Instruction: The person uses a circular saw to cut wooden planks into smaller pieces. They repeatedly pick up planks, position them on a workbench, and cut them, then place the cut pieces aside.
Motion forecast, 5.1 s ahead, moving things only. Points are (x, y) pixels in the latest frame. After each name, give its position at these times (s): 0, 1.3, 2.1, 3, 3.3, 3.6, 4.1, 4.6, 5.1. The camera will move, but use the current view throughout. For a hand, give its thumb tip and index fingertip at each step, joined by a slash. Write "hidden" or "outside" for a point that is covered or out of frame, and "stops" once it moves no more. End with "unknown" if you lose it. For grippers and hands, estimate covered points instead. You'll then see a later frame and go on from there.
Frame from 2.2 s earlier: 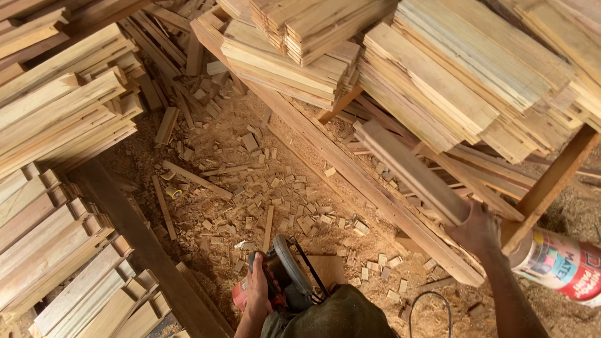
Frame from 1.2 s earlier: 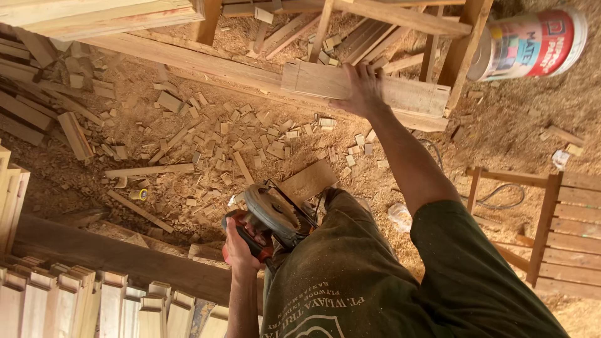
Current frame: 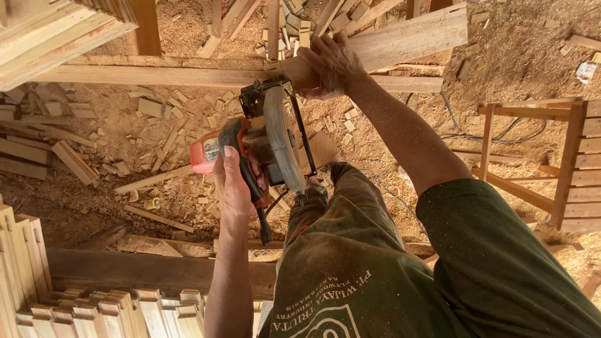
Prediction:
red and grey circular saw: (255, 147) (259, 125) (256, 120) (253, 111) (252, 110) (251, 109) (251, 102) (248, 90) (246, 78)
left hand: (227, 148)/(246, 139) (231, 129)/(239, 111) (226, 123)/(243, 116) (223, 111)/(235, 97) (222, 109)/(234, 98) (221, 107)/(237, 101) (219, 98)/(234, 90) (216, 85)/(232, 75) (208, 67)/(232, 68)

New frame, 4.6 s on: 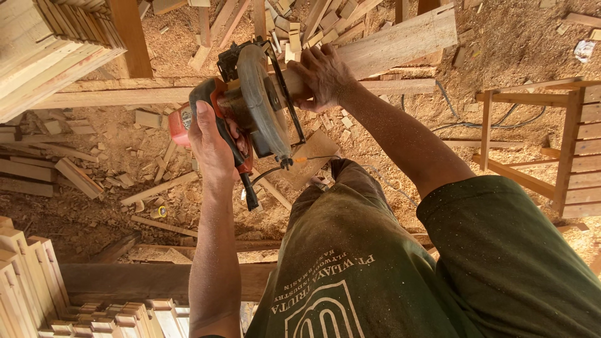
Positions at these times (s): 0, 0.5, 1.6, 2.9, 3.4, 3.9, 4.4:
red and grey circular saw: (234, 105) (230, 94) (184, 211) (207, 208) (242, 163) (255, 150) (255, 145)
short bundle of wooden planks: (357, 58) (356, 60) (337, 56) (341, 50) (352, 47) stops
left hand: (200, 104)/(216, 91) (190, 88)/(216, 84) (144, 234)/(167, 202) (175, 223)/(187, 197) (218, 173)/(235, 156) (224, 161)/(234, 136) (226, 159)/(235, 137)
right hand: (296, 105)/(291, 68) (295, 106)/(292, 67) (264, 114)/(244, 76) (328, 88)/(312, 35) (301, 96)/(290, 57) (303, 98)/(287, 61) (301, 99)/(287, 64)

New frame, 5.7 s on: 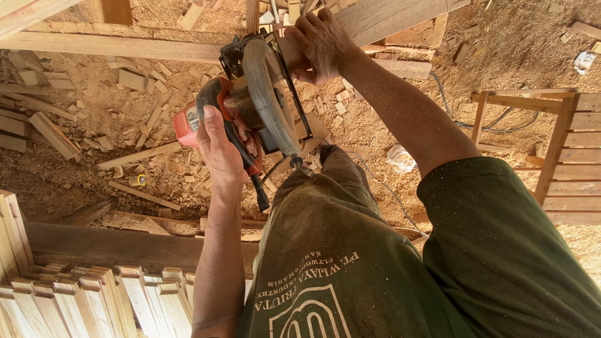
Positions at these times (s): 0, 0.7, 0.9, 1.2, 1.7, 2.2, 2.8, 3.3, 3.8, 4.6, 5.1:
red and grey circular saw: (242, 103) (236, 90) (235, 86) (233, 78) (226, 63) (199, 60) (184, 169) (196, 182) (192, 183) (201, 186) (200, 181)
short bundle of wooden planks: (363, 23) (367, 22) (368, 22) (368, 24) (368, 25) (364, 24) (354, 9) (350, 11) (349, 15) outside (364, 20)
left hand: (207, 111)/(215, 88) (199, 98)/(209, 78) (198, 93)/(210, 72) (193, 81)/(195, 64) (182, 54)/(199, 43) (152, 55)/(184, 45) (146, 185)/(169, 167) (161, 196)/(177, 179) (158, 200)/(176, 181) (166, 192)/(182, 172) (166, 188)/(182, 167)
right hand: (299, 76)/(291, 33) (304, 76)/(293, 36) (304, 77)/(293, 37) (303, 77)/(293, 36) (301, 79)/(295, 39) (303, 79)/(293, 36) (271, 75)/(250, 32) (274, 78)/(256, 36) (282, 86)/(268, 62) (329, 28)/outside outside

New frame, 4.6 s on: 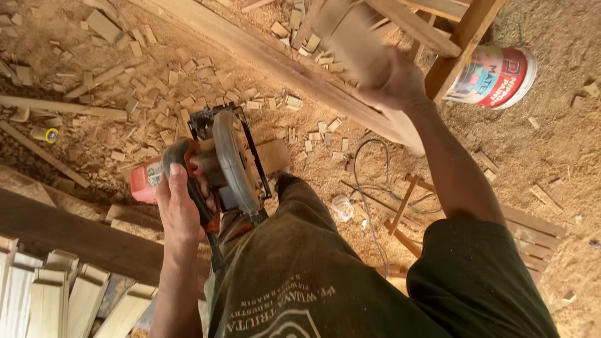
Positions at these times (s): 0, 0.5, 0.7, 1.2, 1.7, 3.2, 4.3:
red and grey circular saw: (208, 169) (209, 163) (214, 163) (249, 140) (292, 109) (305, 94) (304, 78)
short bundle of wooden planks: (362, 49) (385, 92) (387, 98) (376, 83) (380, 87) (385, 91) (384, 95)
left hand: (175, 161)/(189, 146) (175, 157)/(191, 142) (181, 158)/(197, 141) (223, 136)/(230, 118) (275, 100)/(278, 88) (282, 82)/(290, 75) (286, 62)/(288, 53)
right hand: (363, 85)/(383, 49) (395, 66)/(431, 81) (339, 122)/(348, 75) (320, 97)/(334, 50) (320, 92)/(335, 57) (320, 96)/(335, 59) (320, 99)/(335, 64)

